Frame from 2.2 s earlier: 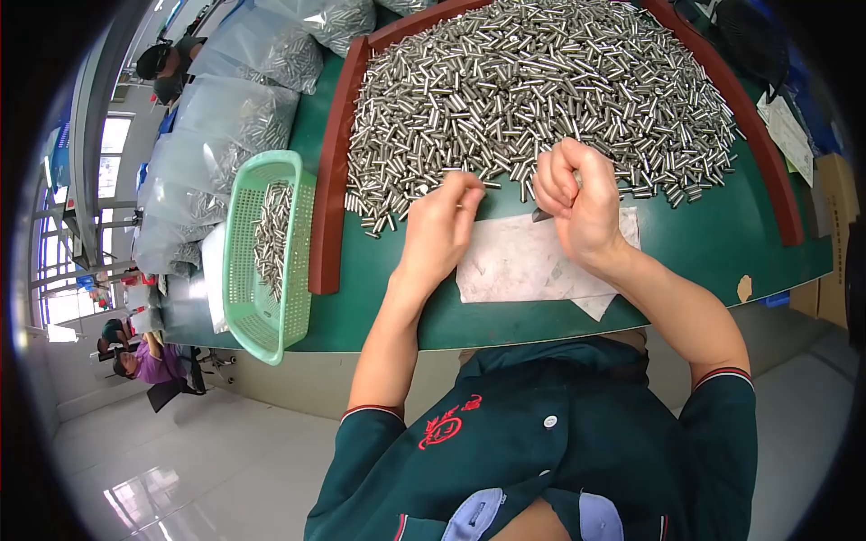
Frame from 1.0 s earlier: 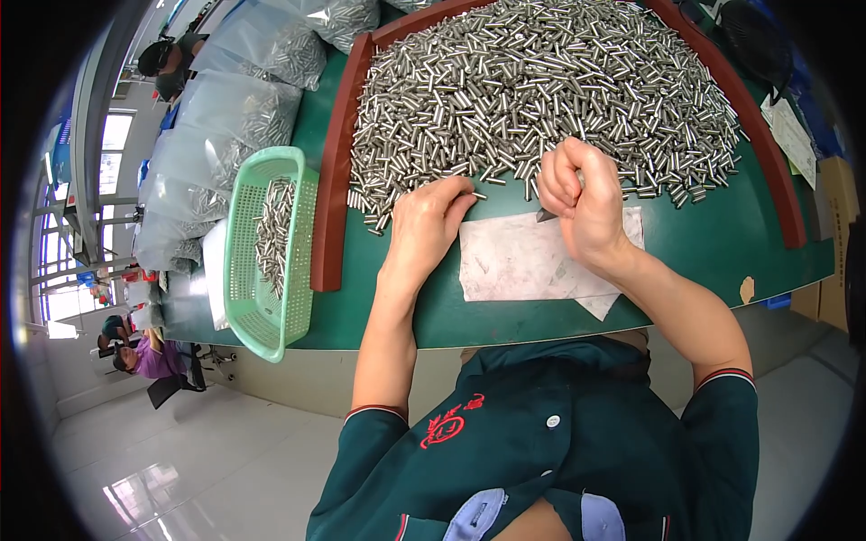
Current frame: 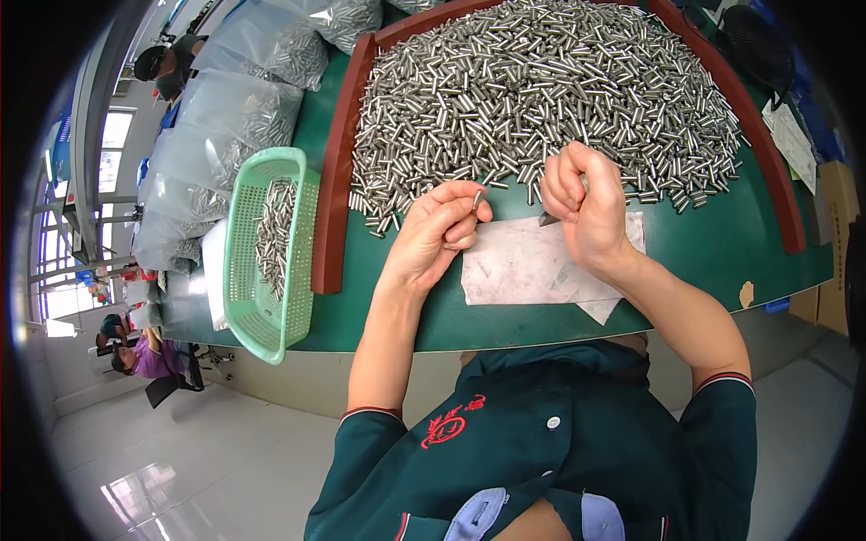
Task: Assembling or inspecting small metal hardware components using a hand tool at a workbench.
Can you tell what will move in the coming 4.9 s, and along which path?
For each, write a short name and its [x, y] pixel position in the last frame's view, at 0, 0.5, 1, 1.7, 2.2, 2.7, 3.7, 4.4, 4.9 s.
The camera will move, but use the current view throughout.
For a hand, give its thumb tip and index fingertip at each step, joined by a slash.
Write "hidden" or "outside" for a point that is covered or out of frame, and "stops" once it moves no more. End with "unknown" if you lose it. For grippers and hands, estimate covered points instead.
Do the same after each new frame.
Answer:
small steel pin: [478, 199] [480, 202] [512, 243] [514, 242] [516, 241] [497, 225] [479, 198] [516, 243] [518, 242]
left hand: [466, 201]/[479, 191] [471, 204]/[484, 199] [505, 249]/[497, 243] [504, 249]/[495, 247] [507, 248]/[498, 246] [489, 227]/[484, 232] [472, 196]/[479, 202] [513, 248]/[503, 239] [511, 248]/[498, 244]

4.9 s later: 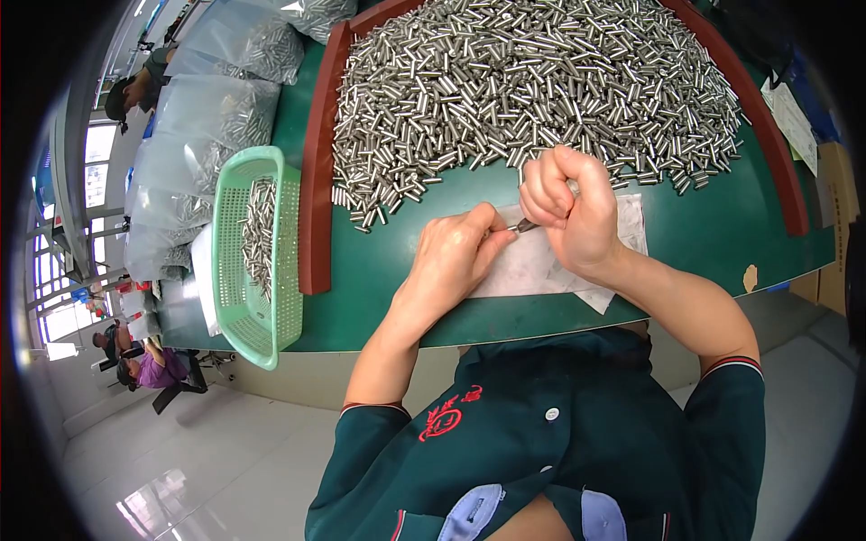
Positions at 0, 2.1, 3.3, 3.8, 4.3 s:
small steel pin: hidden [434, 178] [503, 229] [495, 212] [459, 190]
left hand: [505, 235]/[491, 232] [426, 187]/[422, 180] [490, 238]/[487, 236] [481, 219]/[479, 222] [450, 188]/[470, 183]

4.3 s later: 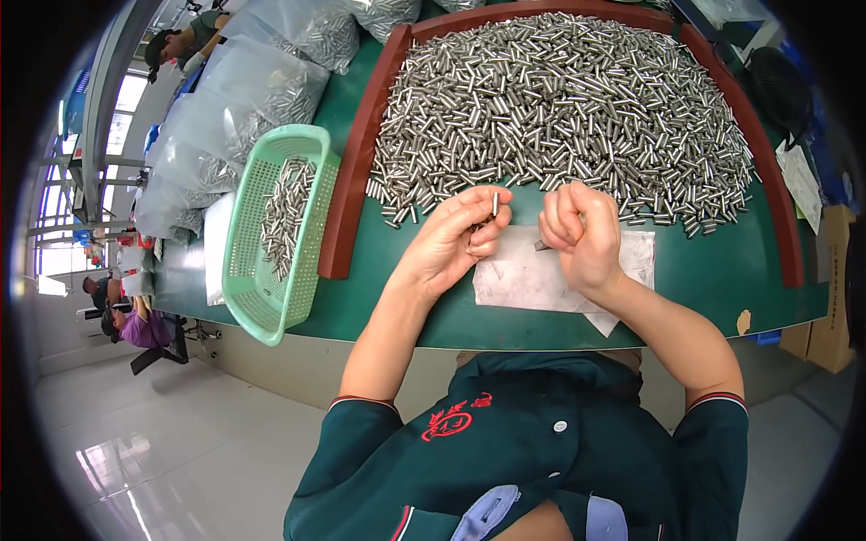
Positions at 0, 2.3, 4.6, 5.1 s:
left hand: [489, 200]/[506, 200] [430, 225]/[432, 218] [416, 192]/[426, 200] [449, 217]/[443, 205]

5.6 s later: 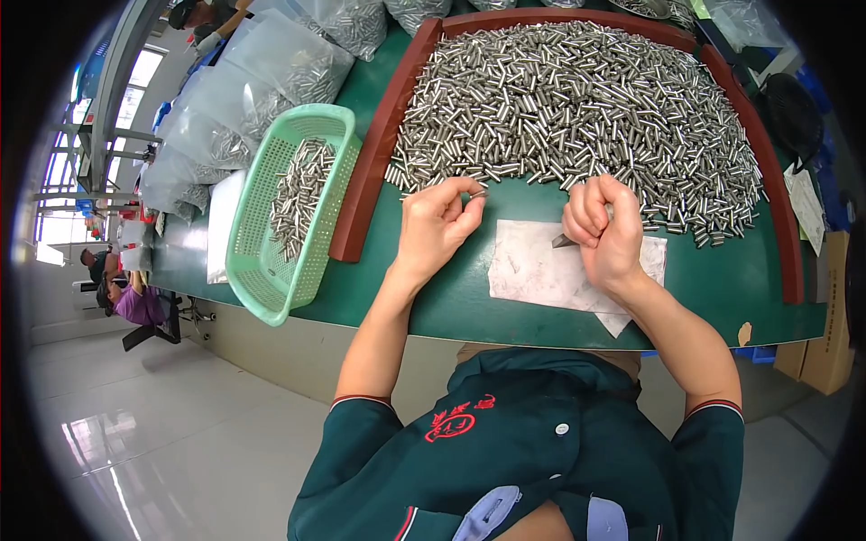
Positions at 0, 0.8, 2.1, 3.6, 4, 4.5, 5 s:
small steel pin: [479, 195] [488, 209] hidden [523, 211] [523, 186] hidden hidden
left hand: [471, 206]/[471, 195] [484, 216]/[487, 207] unknown

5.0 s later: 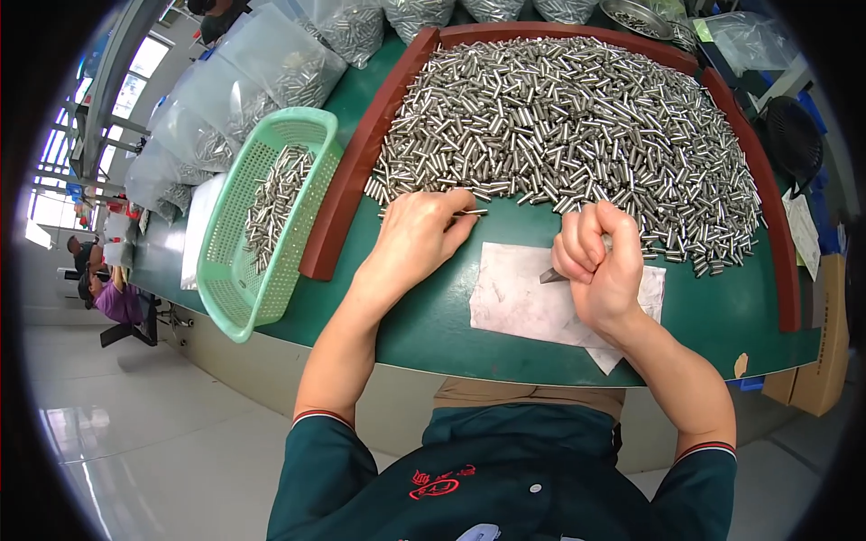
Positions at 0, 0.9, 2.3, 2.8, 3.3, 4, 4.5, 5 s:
pair of small steel pins: [475, 212] [502, 219] [503, 197] [501, 195] [504, 201] [496, 205] hidden hidden
left hand: [466, 218]/[460, 209] [492, 230]/[488, 217] [496, 198]/[512, 193] [497, 200]/[514, 199] [504, 209]/[516, 203] [482, 197]/[513, 209] [440, 182]/[443, 186] [449, 218]/[445, 215]

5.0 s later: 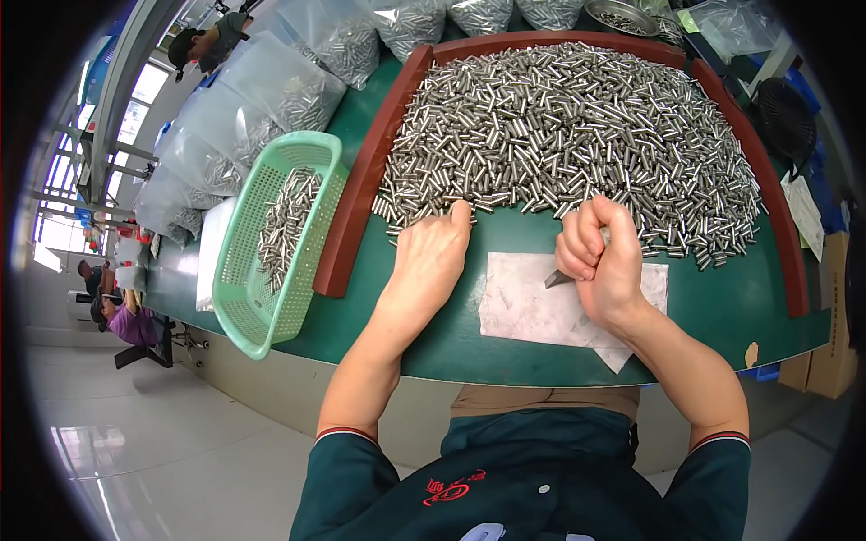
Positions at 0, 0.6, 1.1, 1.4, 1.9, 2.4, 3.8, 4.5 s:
pair of small steel pins: hidden [484, 202] [495, 208] [534, 278] [536, 281] [536, 281] [511, 241] [510, 233]
left hand: [457, 230]/[453, 227] [478, 206]/[478, 196] [490, 219]/[489, 212] [523, 284]/[514, 275] [527, 287]/[516, 276] [527, 288]/[519, 276] [510, 246]/[510, 247] [498, 224]/[526, 230]

